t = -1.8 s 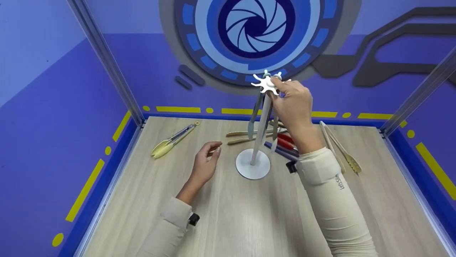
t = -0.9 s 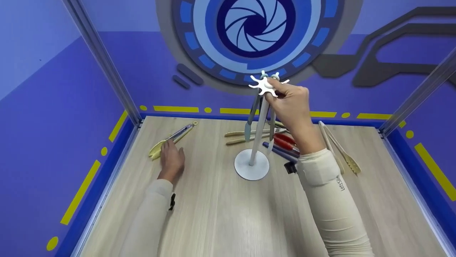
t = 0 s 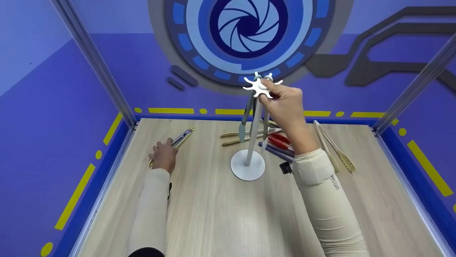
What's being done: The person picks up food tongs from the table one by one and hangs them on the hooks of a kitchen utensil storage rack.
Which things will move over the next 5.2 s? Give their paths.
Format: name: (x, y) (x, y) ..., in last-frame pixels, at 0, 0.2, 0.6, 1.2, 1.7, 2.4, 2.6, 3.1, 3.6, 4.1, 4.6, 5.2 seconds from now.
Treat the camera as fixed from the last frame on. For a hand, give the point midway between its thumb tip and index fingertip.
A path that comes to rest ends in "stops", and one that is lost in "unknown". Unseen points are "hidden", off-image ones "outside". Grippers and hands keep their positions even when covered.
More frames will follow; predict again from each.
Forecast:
yellow and steel tongs: (175, 142) (174, 143) (176, 144) (178, 146) (181, 136) (183, 132) (184, 130) (190, 127) (200, 122) (215, 114) (224, 111) (227, 111)
left hand: (178, 146) (179, 147) (179, 149) (180, 150) (180, 147) (185, 143) (186, 142) (192, 139) (201, 133) (213, 127) (222, 123) (224, 123)

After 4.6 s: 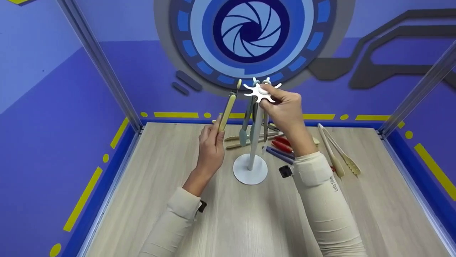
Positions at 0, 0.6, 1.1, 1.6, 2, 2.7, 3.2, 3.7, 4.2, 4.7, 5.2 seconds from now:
yellow and steel tongs: (227, 114) (229, 115) (232, 116) (232, 118) (235, 119) (241, 121) (241, 121) (240, 122) (242, 122) (240, 129) (240, 129)
left hand: (225, 126) (227, 127) (228, 128) (230, 128) (232, 130) (242, 133) (239, 134) (240, 134) (242, 131) (234, 132) (222, 141)
right hand: (263, 95) (263, 95) (263, 95) (263, 95) (263, 95) (263, 95) (261, 96) (262, 96) (263, 98) (284, 112) (312, 142)

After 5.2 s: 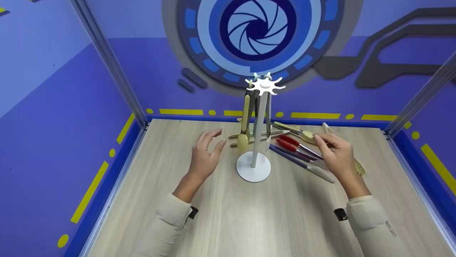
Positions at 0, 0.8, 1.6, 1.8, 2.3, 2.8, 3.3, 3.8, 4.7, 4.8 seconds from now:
left hand: (227, 138) (245, 98) (272, 91) (271, 91) (268, 91) (273, 91) stops
right hand: (317, 140) (327, 152) (327, 157) (326, 159) (322, 160) (302, 162) (278, 158) (274, 141) stops

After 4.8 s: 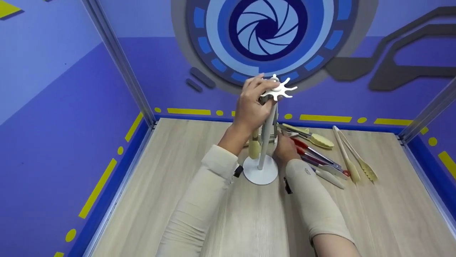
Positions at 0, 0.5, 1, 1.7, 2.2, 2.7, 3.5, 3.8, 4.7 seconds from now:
cream plastic tongs: (274, 136) (274, 136) (274, 136) (278, 128) (285, 127) (297, 129) (306, 129) (305, 128) (294, 113)

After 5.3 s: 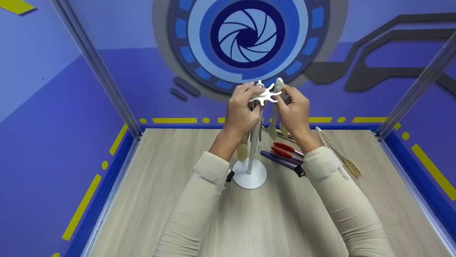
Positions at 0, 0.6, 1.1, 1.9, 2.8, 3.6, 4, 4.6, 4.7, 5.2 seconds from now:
cream plastic tongs: (276, 112) (275, 109) (275, 110) (277, 110) (276, 114) (265, 121) stops
right hand: (276, 94) (274, 93) (272, 92) (272, 92) (270, 94) (266, 103) (261, 108) stops

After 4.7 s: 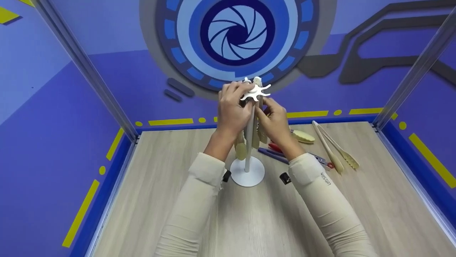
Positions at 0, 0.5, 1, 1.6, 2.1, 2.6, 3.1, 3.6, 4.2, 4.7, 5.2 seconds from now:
blue-handled grey tongs: (281, 157) (281, 157) (281, 157) (281, 157) (280, 158) (277, 157) (276, 157) (276, 157) (277, 156) (278, 139) (269, 128)
right hand: (257, 106) (258, 106) (279, 108) (304, 143) (287, 158) (286, 163) (288, 164) (287, 164) (288, 160) (290, 143) (281, 131)

